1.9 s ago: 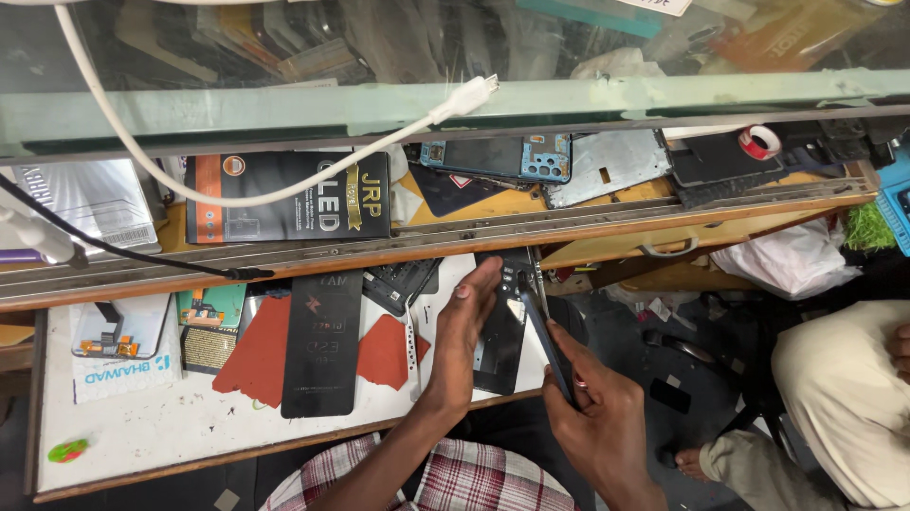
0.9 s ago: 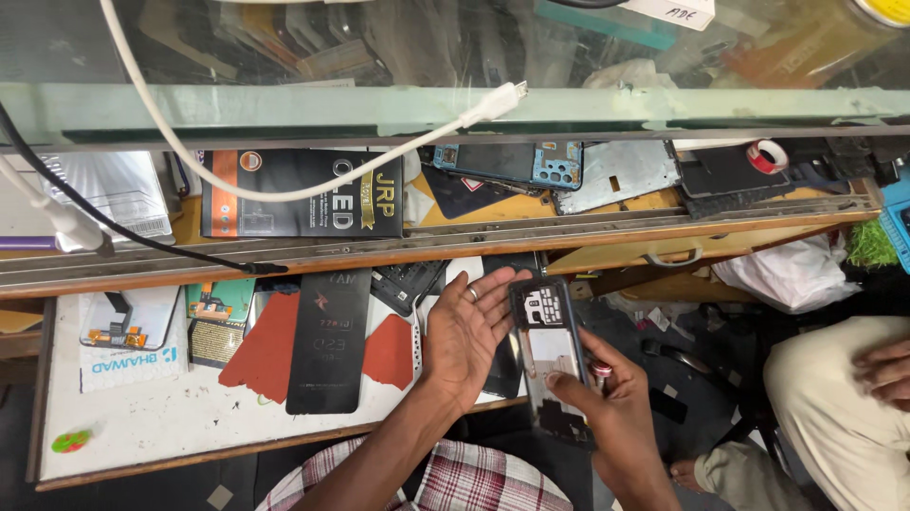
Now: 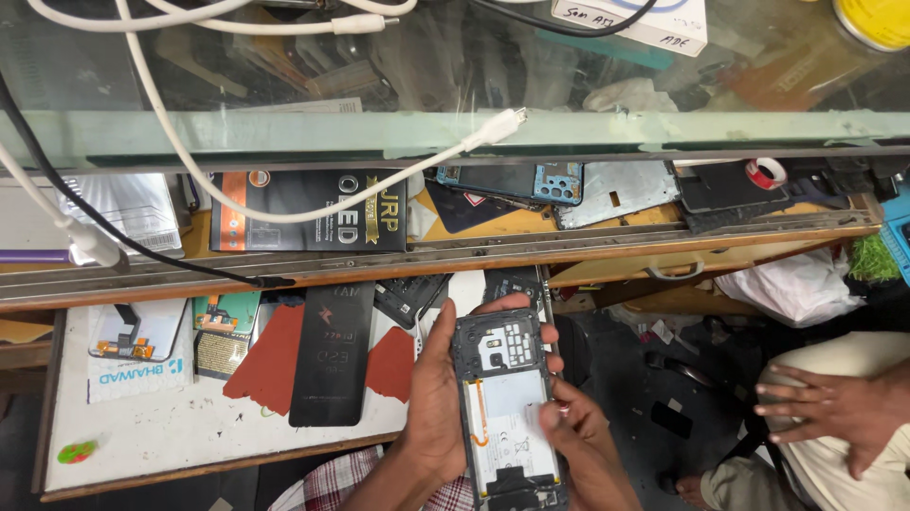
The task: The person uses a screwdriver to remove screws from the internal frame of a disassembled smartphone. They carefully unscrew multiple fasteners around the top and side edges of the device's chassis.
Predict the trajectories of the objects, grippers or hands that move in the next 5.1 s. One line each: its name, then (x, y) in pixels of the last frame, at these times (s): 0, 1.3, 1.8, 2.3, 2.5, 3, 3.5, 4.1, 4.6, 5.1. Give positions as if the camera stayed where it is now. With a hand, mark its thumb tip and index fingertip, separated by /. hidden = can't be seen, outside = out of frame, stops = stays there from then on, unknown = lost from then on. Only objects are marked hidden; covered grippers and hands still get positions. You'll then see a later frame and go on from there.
opened black smartphone chassis: (508, 412) (479, 436) (476, 427) (474, 421) (471, 422) (472, 423) (477, 428) (472, 434) (475, 432) (483, 440)
silver precision screwdriver with red cap: (563, 413) (614, 396) (563, 388) (579, 362) (572, 365) (595, 362) (585, 362) (577, 353) (582, 367) (547, 379)
left hand: (442, 303)/(526, 301) (420, 336)/(506, 342) (421, 327)/(492, 339) (421, 322)/(495, 332) (421, 321)/(493, 331) (424, 326)/(497, 332) (434, 330)/(506, 338) (430, 331)/(503, 341) (432, 329)/(507, 342) (441, 341)/(513, 355)
right hand: (544, 404)/(521, 385) (603, 373)/(655, 381) (553, 388)/(589, 383) (572, 360)/(605, 338) (553, 370)/(595, 346) (588, 354)/(617, 345) (575, 350)/(612, 353) (566, 362)/(599, 329) (593, 355)/(610, 348) (539, 362)/(566, 362)

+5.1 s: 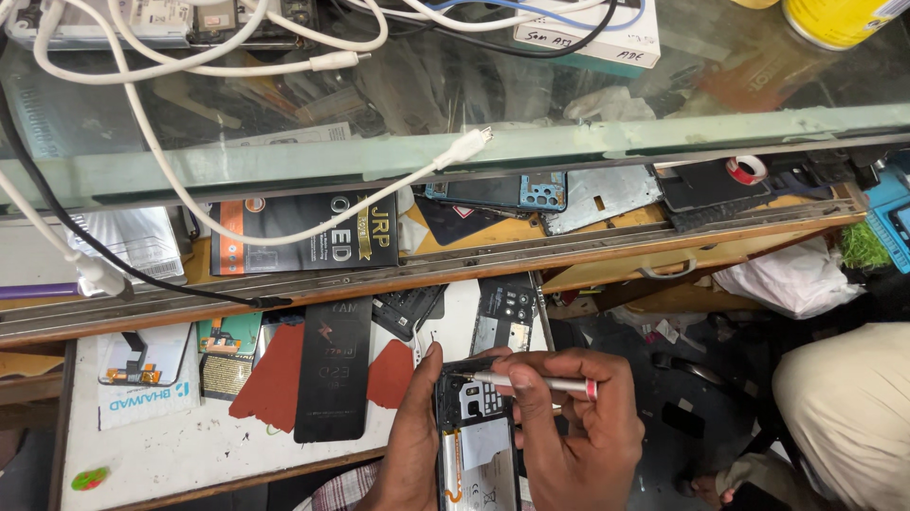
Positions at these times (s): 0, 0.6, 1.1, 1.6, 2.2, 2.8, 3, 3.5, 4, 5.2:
opened black smartphone chassis: (478, 446) (477, 452) (476, 452) (477, 451) (477, 450) (475, 450) (478, 451) (475, 451) (475, 450) (505, 435)
silver precision screwdriver with red cap: (532, 382) (515, 378) (539, 384) (525, 393) (518, 401) (515, 408) (518, 384) (513, 370) (515, 382) (577, 358)
left hand: (432, 351)/(504, 360) (438, 351)/(504, 363) (438, 354)/(509, 371) (432, 356)/(496, 363) (434, 352)/(500, 362) (429, 352)/(498, 364) (429, 352)/(491, 366) (428, 353)/(489, 366) (429, 355)/(485, 374) (387, 378)/(477, 371)
right hand: (523, 366)/(550, 363) (499, 379)/(531, 352) (535, 371)/(559, 360) (517, 381)/(537, 365) (507, 397)/(524, 382) (500, 402)/(519, 392) (502, 378)/(535, 368) (492, 370)/(523, 350) (496, 389)/(525, 363) (527, 370)/(534, 339)

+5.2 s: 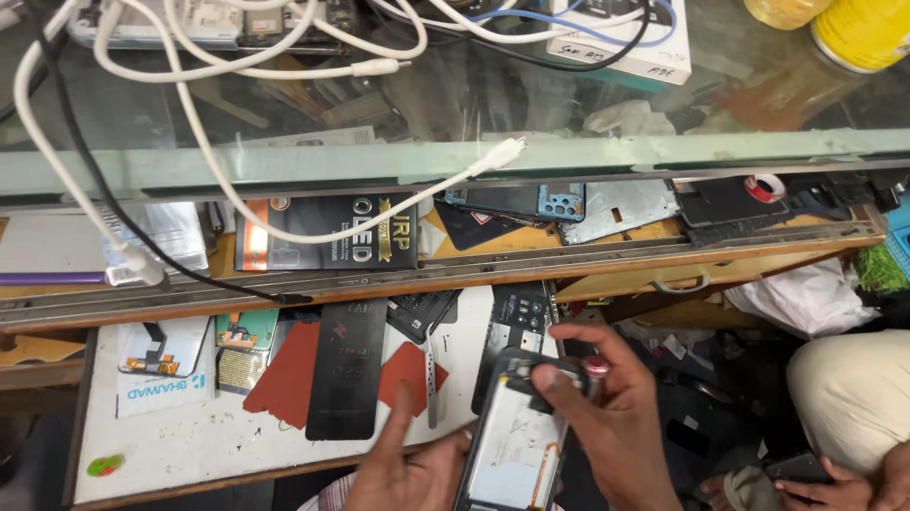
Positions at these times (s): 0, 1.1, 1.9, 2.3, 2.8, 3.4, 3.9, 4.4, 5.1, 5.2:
opened black smartphone chassis: (518, 443) (463, 447) (469, 438) (479, 436) (484, 436) (480, 437) (483, 439) (492, 451) stops
silver precision screwdriver with red cap: (593, 369) (607, 390) (560, 372) (580, 354) (570, 352) (570, 358) (625, 361) (597, 387) (590, 387) (585, 381)
left hand: (400, 379)/(490, 377) (402, 368)/(506, 378) (411, 358)/(502, 371) (423, 344)/(512, 367) (435, 340)/(519, 365) (428, 345)/(513, 365) (429, 350)/(531, 367) (442, 360)/(539, 370) (445, 366)/(535, 361) (445, 365)/(533, 362)
right hand: (543, 378)/(549, 347) (596, 375)/(643, 366) (544, 370)/(585, 368) (553, 346)/(588, 341) (552, 350)/(590, 342) (565, 370)/(593, 351) (618, 353)/(658, 336) (586, 379)/(630, 361) (567, 370)/(614, 379) (561, 371)/(608, 374)

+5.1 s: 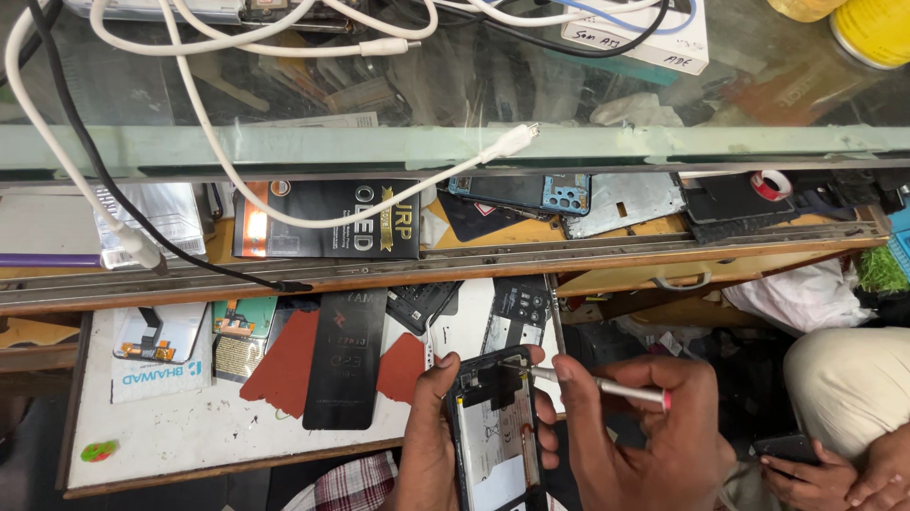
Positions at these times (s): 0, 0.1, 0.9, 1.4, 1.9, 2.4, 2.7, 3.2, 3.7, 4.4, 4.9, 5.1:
silver precision screwdriver with red cap: (593, 382) (589, 375) (565, 355) (569, 354) (564, 357) (559, 360) (562, 361) (563, 361) (572, 361) (529, 392) (531, 388) (540, 392)
left hand: (446, 357)/(537, 355) (447, 357)/(534, 356) (435, 350)/(517, 358) (435, 351)/(518, 359) (434, 351)/(514, 361) (439, 348)/(517, 367) (440, 350)/(516, 364) (438, 349)/(515, 361) (443, 347)/(515, 363) (467, 356)/(513, 381) (470, 357)/(515, 401) (466, 358)/(510, 388)
right hand: (571, 364)/(618, 374) (565, 365)/(612, 369) (546, 358)/(583, 341) (549, 351)/(589, 342) (548, 357)/(576, 347) (549, 367)/(574, 343) (555, 364)/(576, 339) (553, 359)/(580, 337) (559, 355)/(591, 333) (499, 383)/(501, 365) (505, 389)/(512, 384) (507, 389)/(509, 382)

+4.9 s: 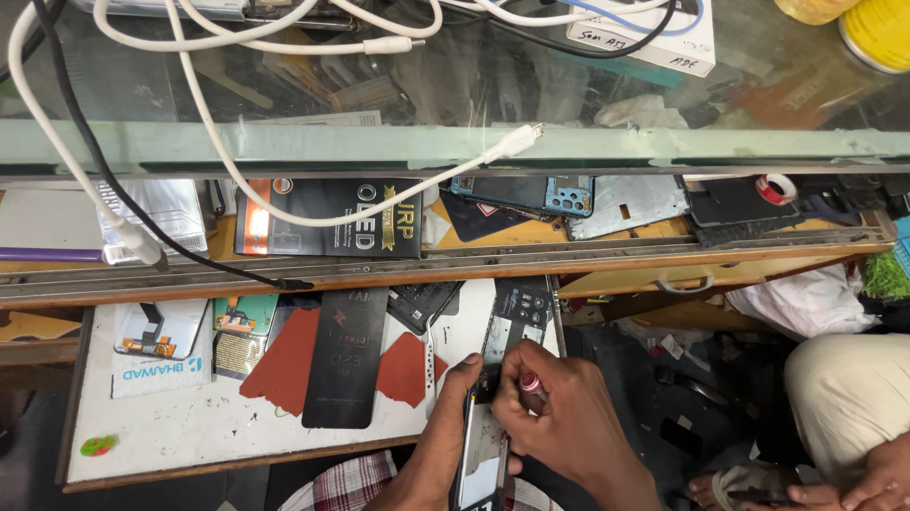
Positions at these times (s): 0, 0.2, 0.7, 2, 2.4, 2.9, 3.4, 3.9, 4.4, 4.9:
opened black smartphone chassis: (483, 447) (484, 447) (480, 448) (468, 440) (472, 439) (490, 446) (480, 444) (449, 448) (420, 453) (392, 457)
silver precision screwdriver with red cap: (532, 389) (541, 393) (544, 390) (550, 365) (593, 400) (561, 385) (549, 392) (517, 401) (488, 410) (462, 417)
left hand: (470, 357)/(516, 402) (467, 358)/(511, 389) (483, 366)/(512, 401) (453, 345)/(506, 380) (450, 346)/(508, 378) (458, 352)/(533, 383) (449, 355)/(512, 374) (453, 362)/(514, 384) (443, 377)/(505, 400) (439, 388)/(502, 411)
right hand: (506, 390)/(513, 385) (507, 389)/(510, 383) (512, 390)/(513, 384) (529, 363)/(530, 354) (609, 328)/(591, 336) (557, 375)/(590, 368) (529, 368)/(557, 384) (372, 420)/(398, 417) (374, 425)/(403, 418) (449, 406)/(479, 403)

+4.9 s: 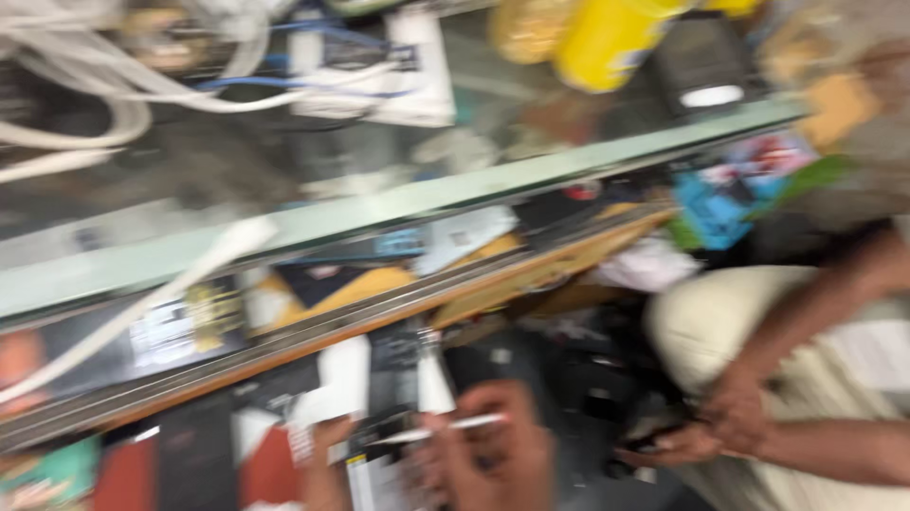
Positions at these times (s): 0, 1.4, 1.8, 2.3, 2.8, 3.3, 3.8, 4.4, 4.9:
opened black smartphone chassis: (377, 476) (473, 455) (482, 451) (470, 447) (475, 442) (473, 439) (461, 431) (454, 437) (451, 441)
silver precision screwdriver with red cap: (441, 429) (535, 382) (526, 389) (532, 390) (548, 382) (559, 382) (567, 357) (524, 366) (556, 399)
left hand: (419, 400)/(485, 415) (447, 366)/(512, 400) (454, 374)/(514, 407) (450, 369)/(503, 406) (455, 370)/(509, 404) (454, 366)/(508, 400) (435, 351)/(492, 379) (429, 355)/(482, 381) (425, 361)/(490, 388)
right hand: (427, 419)/(458, 412) (526, 387)/(555, 375) (521, 388)/(551, 373) (534, 390)/(562, 375) (544, 378)/(569, 363) (564, 373)/(587, 357) (538, 346)/(536, 341) (503, 368)/(502, 365) (548, 346)/(541, 334)

